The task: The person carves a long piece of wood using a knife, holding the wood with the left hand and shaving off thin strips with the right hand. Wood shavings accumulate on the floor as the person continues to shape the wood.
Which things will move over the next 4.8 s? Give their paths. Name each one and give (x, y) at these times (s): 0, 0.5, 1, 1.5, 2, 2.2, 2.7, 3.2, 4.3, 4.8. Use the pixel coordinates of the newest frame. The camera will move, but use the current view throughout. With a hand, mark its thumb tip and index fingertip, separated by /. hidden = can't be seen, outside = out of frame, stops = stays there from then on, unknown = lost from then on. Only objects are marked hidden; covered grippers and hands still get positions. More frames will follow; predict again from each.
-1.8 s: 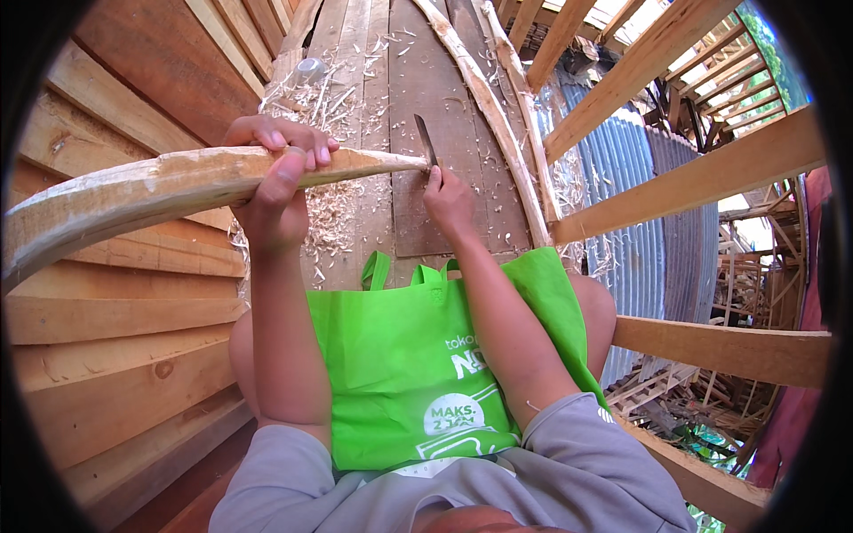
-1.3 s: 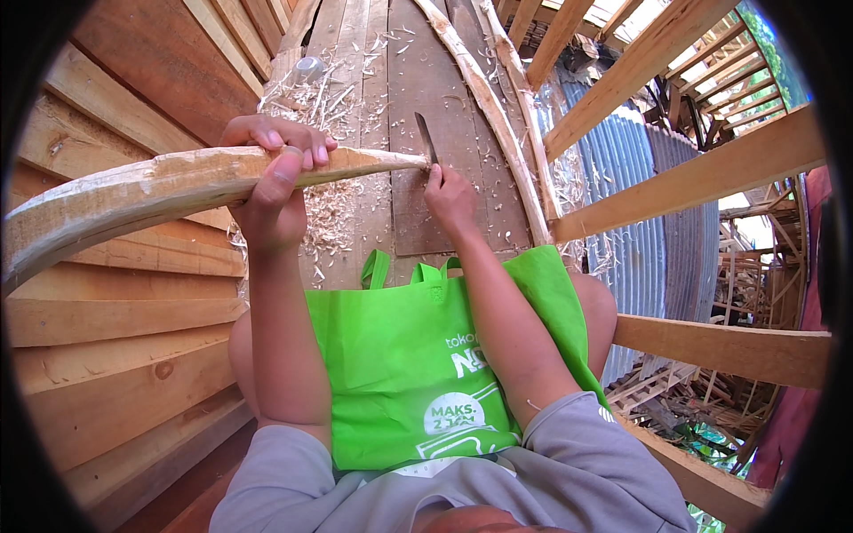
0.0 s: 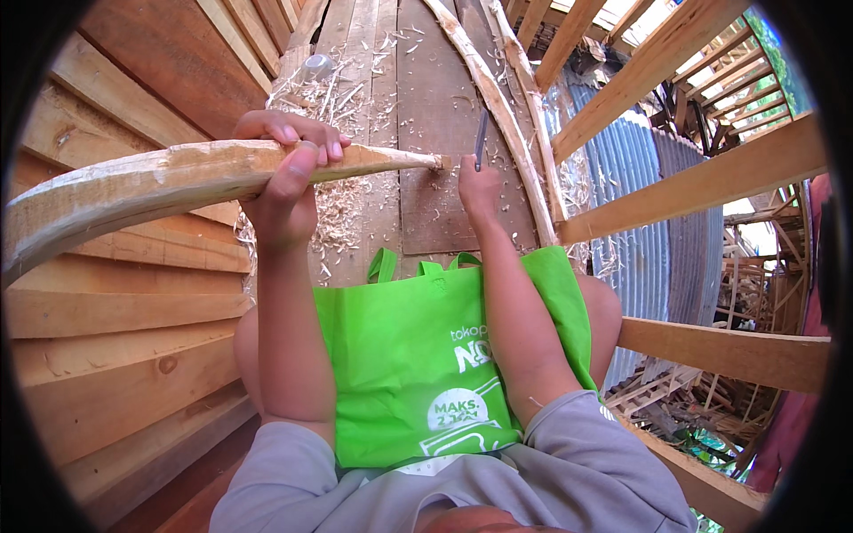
long curved wooden stave: (229, 171) (241, 157) (222, 178) (230, 168) (234, 158) (236, 157) (226, 160) (225, 155) (232, 170) (232, 169)
carving knife: (480, 148) (462, 159) (417, 151) (437, 158) (438, 151) (438, 152) (441, 158) (438, 154) (425, 158) (433, 158)
left hand: (301, 158)/(285, 136) (321, 146)/(306, 123) (296, 160)/(280, 143) (314, 150)/(298, 136) (311, 137)/(295, 126) (307, 122)/(293, 113) (308, 117)/(285, 117) (315, 110)/(290, 111) (282, 120)/(266, 126) (279, 120)/(266, 130)
right hand: (470, 155)/(465, 179) (469, 172)/(466, 198) (433, 158)/(430, 176) (458, 168)/(454, 191) (452, 164)/(442, 189) (451, 168)/(446, 194) (443, 170)/(444, 181) (442, 173)/(443, 182) (430, 162)/(429, 178) (439, 158)/(436, 170)

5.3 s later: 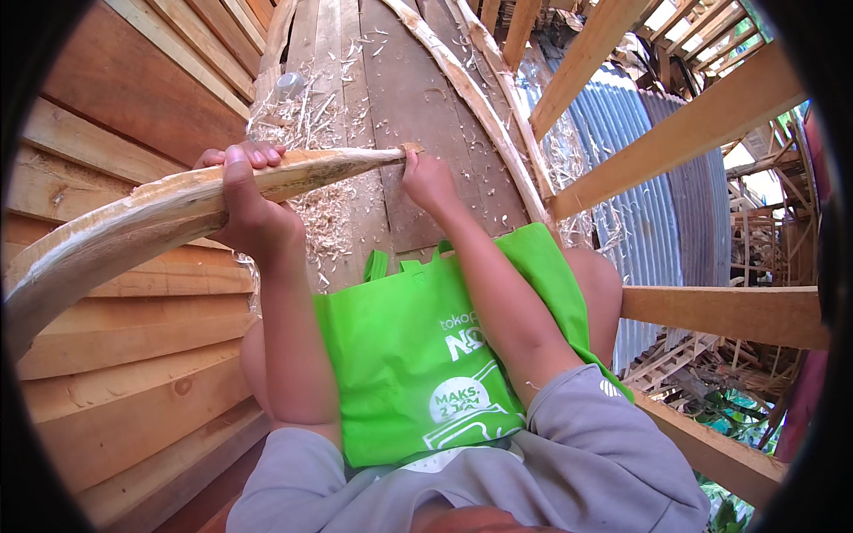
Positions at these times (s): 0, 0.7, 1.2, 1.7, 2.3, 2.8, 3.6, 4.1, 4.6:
long curved wooden stave: (204, 200) (203, 198) (203, 218) (201, 230) (182, 226) (174, 229) (176, 224) (170, 228) (182, 223)
carving knife: (405, 156) (424, 149) (465, 166) (418, 207) (471, 188) (427, 203) (399, 232) (449, 187) (419, 173)
left hand: (239, 144)/(227, 153) (291, 171)/(265, 150) (288, 180)/(264, 169) (273, 194)/(250, 180) (244, 192)/(226, 180) (246, 189)/(223, 181) (242, 187)/(225, 176) (242, 189)/(221, 180) (243, 201)/(226, 184)
right hand: (412, 153)/(418, 171) (428, 153)/(434, 169) (463, 172)/(468, 186) (432, 220)/(433, 213) (448, 231)/(449, 223) (435, 243)/(433, 220) (409, 251)/(410, 210) (443, 201)/(447, 200) (423, 188)/(424, 185)

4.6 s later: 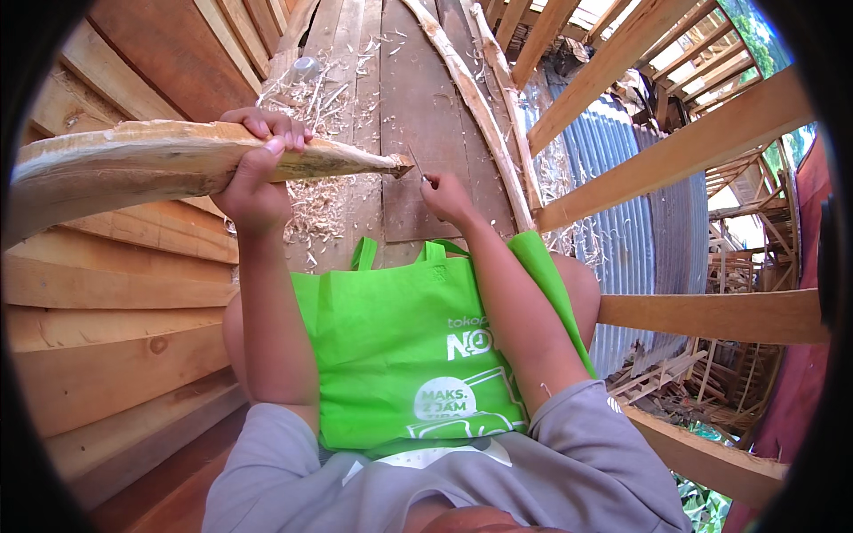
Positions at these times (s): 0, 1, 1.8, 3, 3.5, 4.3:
long curved wooden stave: (204, 157) (250, 173) (251, 176) (252, 171) (233, 169) (209, 161)
carving knife: (420, 171) (399, 164) (413, 169) (419, 172) (417, 163) (404, 174)
left hand: (272, 148)/(258, 129) (309, 157)/(299, 151) (323, 169)/(310, 158) (326, 172)/(312, 157) (328, 166)/(315, 151) (329, 163)/(316, 145)
right hand: (422, 185)/(422, 183) (417, 169)/(415, 193) (427, 165)/(427, 182) (433, 166)/(432, 181) (437, 156)/(441, 172) (414, 174)/(417, 170)

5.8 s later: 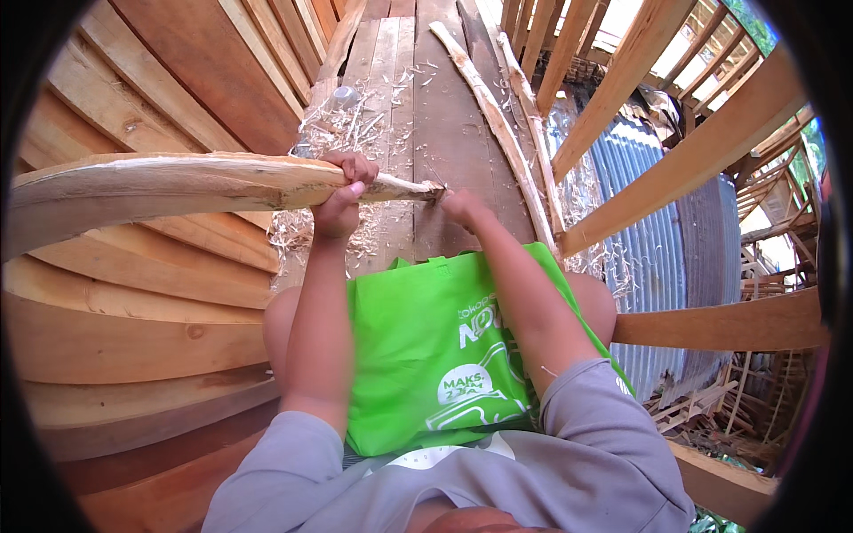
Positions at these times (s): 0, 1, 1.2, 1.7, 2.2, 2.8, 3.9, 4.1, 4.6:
long curved wooden stave: (260, 183) (268, 188) (271, 182) (280, 185) (301, 190) (295, 188) (290, 190) stops
carving knife: (439, 197) (466, 191) (494, 190) (457, 205) (444, 199) (440, 186) (450, 186) stops
left hand: (360, 189)/(348, 174) (360, 194)/(348, 179) (365, 193)/(354, 176) (340, 188)/(356, 146) (355, 202)/(355, 190) (361, 201)/(358, 188) (373, 199)/(369, 189) stops
right hand: (445, 191)/(453, 207) (470, 192)/(479, 202) (491, 198)/(501, 213) (461, 199)/(471, 218) (454, 196)/(464, 213) (452, 194)/(461, 210) (464, 192)/(475, 211) (460, 189)/(471, 207) (468, 184)/(470, 201)

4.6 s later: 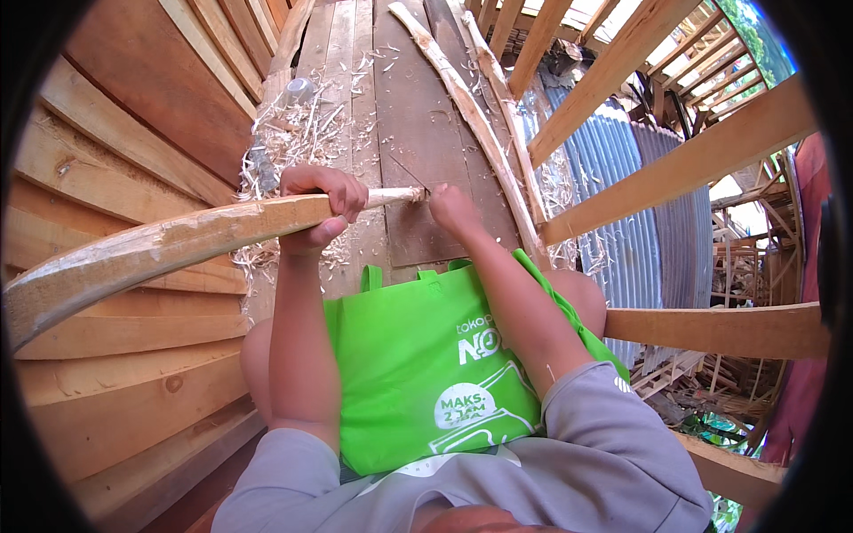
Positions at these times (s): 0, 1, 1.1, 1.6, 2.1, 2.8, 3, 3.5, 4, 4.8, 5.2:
long curved wooden stave: (243, 224) (251, 227) (251, 225) (251, 219) (257, 219) (268, 214) (263, 219) (243, 229) (239, 237) (250, 227) (232, 225)
carving knife: (417, 180) (417, 186) (420, 188) (425, 193) (425, 191) (426, 189) (425, 186) (427, 187) (419, 191) (428, 180) (453, 171)
left hand: (341, 226)/(334, 212) (337, 237)/(331, 213) (339, 236)/(333, 212) (339, 228)/(333, 211) (340, 219)/(332, 208) (331, 218)/(322, 206) (330, 220)/(321, 207) (335, 220)/(327, 208) (338, 224)/(330, 213) (342, 229)/(332, 215) (351, 216)/(347, 173)
right hand: (440, 181)/(441, 197) (440, 194)/(443, 204) (440, 192)/(442, 202) (442, 196)/(444, 207) (440, 194)/(443, 203) (439, 185)/(444, 198) (438, 179)/(445, 197) (434, 177)/(448, 194) (440, 189)/(446, 203) (442, 168)/(454, 184) (460, 178)/(474, 207)

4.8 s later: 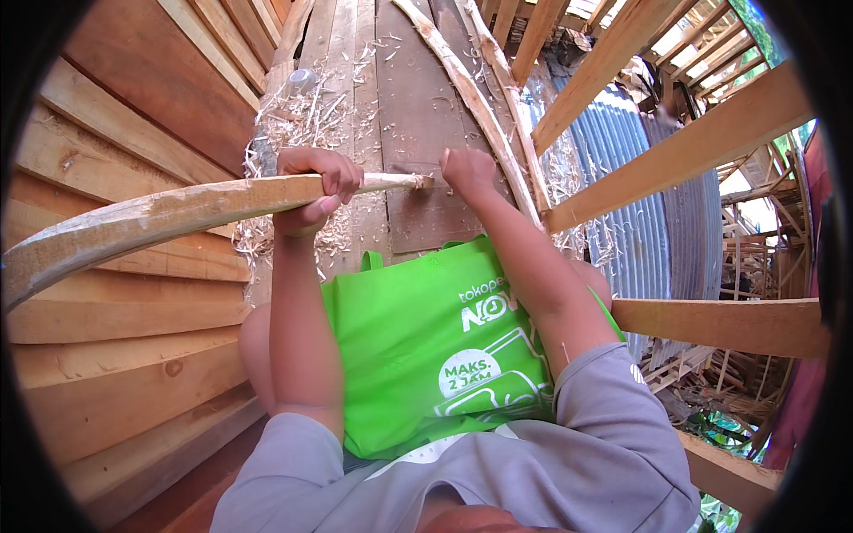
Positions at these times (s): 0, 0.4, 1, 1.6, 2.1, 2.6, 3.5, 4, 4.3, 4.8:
long curved wooden stave: (237, 200) (219, 198) (222, 204) (222, 204) (222, 204) (222, 204) (271, 167) (275, 160) (248, 196) (255, 209)
carving knife: (431, 164) (455, 154) (432, 158) (425, 161) (461, 146) (478, 174) (469, 193) (425, 212) (451, 204) (419, 198)
left hand: (334, 206)/(326, 193) (345, 195)/(342, 152) (402, 306)/(406, 278) (321, 521)/outside (330, 508)/outside (383, 457)/(424, 432) (358, 130)/(355, 136) (347, 126)/(347, 136) (316, 202)/(315, 196) (301, 230)/(306, 176)
right hand: (445, 152)/(458, 169) (462, 162)/(476, 191) (442, 166)/(455, 193) (437, 172)/(450, 196) (474, 164)/(486, 191) (478, 177)/(491, 194) (452, 219)/(459, 214) (436, 247)/(436, 236) (465, 229)/(464, 226) (425, 204)/(432, 207)

